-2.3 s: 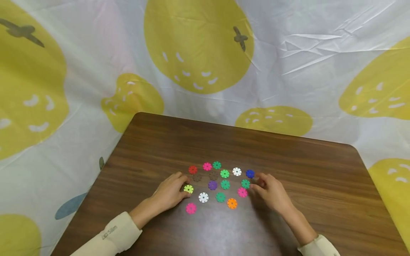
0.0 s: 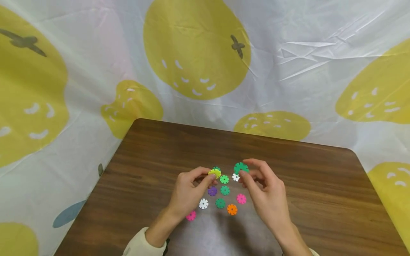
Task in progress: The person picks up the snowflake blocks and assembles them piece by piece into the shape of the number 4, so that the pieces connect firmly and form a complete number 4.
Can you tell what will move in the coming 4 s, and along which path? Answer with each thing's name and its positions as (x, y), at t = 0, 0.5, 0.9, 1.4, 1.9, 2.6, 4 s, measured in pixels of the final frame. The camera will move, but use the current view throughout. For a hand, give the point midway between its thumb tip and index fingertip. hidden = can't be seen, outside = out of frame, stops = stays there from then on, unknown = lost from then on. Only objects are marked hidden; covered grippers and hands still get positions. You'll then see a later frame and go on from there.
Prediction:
yellow snowflake block: (215, 173) (220, 173) (222, 175) (222, 174) (220, 173) (212, 174) (203, 175)
green snowflake block: (241, 169) (233, 169) (232, 170) (231, 171) (229, 170) (220, 172) (213, 172)
right hand: (241, 166) (234, 166) (232, 167) (231, 168) (231, 168) (232, 166) (250, 175)

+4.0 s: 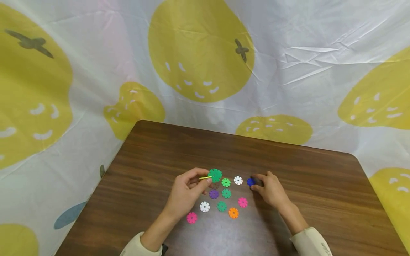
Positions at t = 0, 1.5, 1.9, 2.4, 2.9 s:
yellow snowflake block: (206, 178) (209, 179) (211, 180) (213, 181) (214, 181)
blue snowflake block: (250, 182) (241, 172) (237, 173) (233, 176) (230, 177)
left hand: (213, 176) (217, 176) (219, 177) (222, 178) (223, 178)
right hand: (251, 178) (244, 169) (238, 167) (235, 169) (234, 171)

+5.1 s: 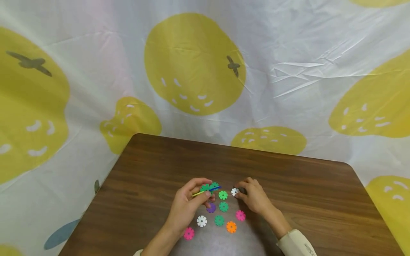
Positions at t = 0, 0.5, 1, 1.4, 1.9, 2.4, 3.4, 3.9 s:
white snowflake block: (235, 192) (240, 193) (239, 186) (242, 182) (237, 184) (231, 187) (225, 187) (221, 186)
left hand: (214, 185) (214, 187) (216, 190) (218, 191) (221, 191) (222, 191) (220, 189) (216, 188)
right hand: (236, 188) (241, 188) (238, 181) (242, 177) (238, 179) (233, 181) (234, 180) (244, 194)

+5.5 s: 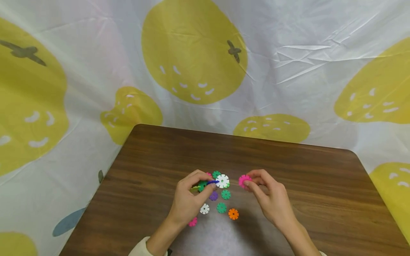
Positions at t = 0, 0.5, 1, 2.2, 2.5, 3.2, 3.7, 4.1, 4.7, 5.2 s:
pink snowflake block: (245, 181) (244, 177) (239, 178) (236, 182) (238, 181) (231, 179) (230, 177) (229, 176) (230, 178) (231, 179)
orange snowflake block: (234, 214) (234, 214) (234, 214) (234, 214) (234, 214) (234, 214) (234, 214) (234, 214) (237, 210) (246, 191)
right hand: (246, 178) (246, 174) (241, 176) (237, 182) (239, 180) (247, 171) (237, 191) (232, 207) (235, 204) (243, 183)

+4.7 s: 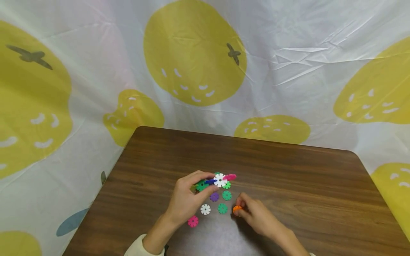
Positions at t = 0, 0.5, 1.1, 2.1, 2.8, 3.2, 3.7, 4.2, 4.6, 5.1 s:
orange snowflake block: (238, 209) (245, 190) (246, 177) (242, 178) (242, 179) (243, 177) (242, 176) (241, 179) (239, 178) (241, 175)
right hand: (236, 205) (243, 184) (248, 169) (244, 172) (244, 172) (246, 171) (245, 171) (244, 172) (242, 172) (246, 169)

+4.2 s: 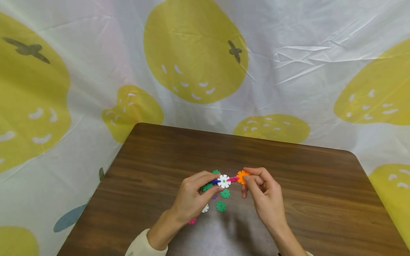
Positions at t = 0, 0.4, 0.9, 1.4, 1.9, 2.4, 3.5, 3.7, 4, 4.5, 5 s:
green snowflake block: (206, 187) (206, 187) (208, 182) (208, 182) (206, 185) (203, 187) (196, 185) (196, 185) (195, 185) (194, 186) (195, 192)
blue snowflake block: (215, 182) (215, 182) (218, 179) (217, 180) (216, 182) (211, 184) (203, 181) (203, 180) (203, 181) (202, 182) (204, 187)
white snowflake block: (224, 181) (223, 181) (227, 178) (227, 179) (226, 181) (221, 183) (212, 179) (212, 178) (212, 179) (211, 181) (214, 185)
pink snowflake block: (233, 179) (232, 179) (236, 176) (237, 177) (236, 178) (230, 181) (222, 177) (221, 176) (222, 176) (220, 178) (223, 183)
orange snowflake block: (243, 177) (241, 177) (245, 174) (246, 175) (245, 177) (239, 179) (231, 175) (231, 174) (231, 175) (230, 177) (234, 181)
green snowflake block: (220, 206) (220, 206) (220, 206) (220, 206) (220, 206) (220, 206) (220, 206) (220, 206) (220, 206) (230, 198) (252, 180)
left hand: (224, 180) (223, 180) (223, 177) (224, 178) (225, 180) (225, 181) (217, 179) (217, 178) (217, 178) (215, 180) (218, 185)
right hand: (244, 171) (242, 170) (246, 168) (248, 169) (247, 171) (241, 173) (235, 182) (226, 195) (221, 202) (231, 194) (253, 177)

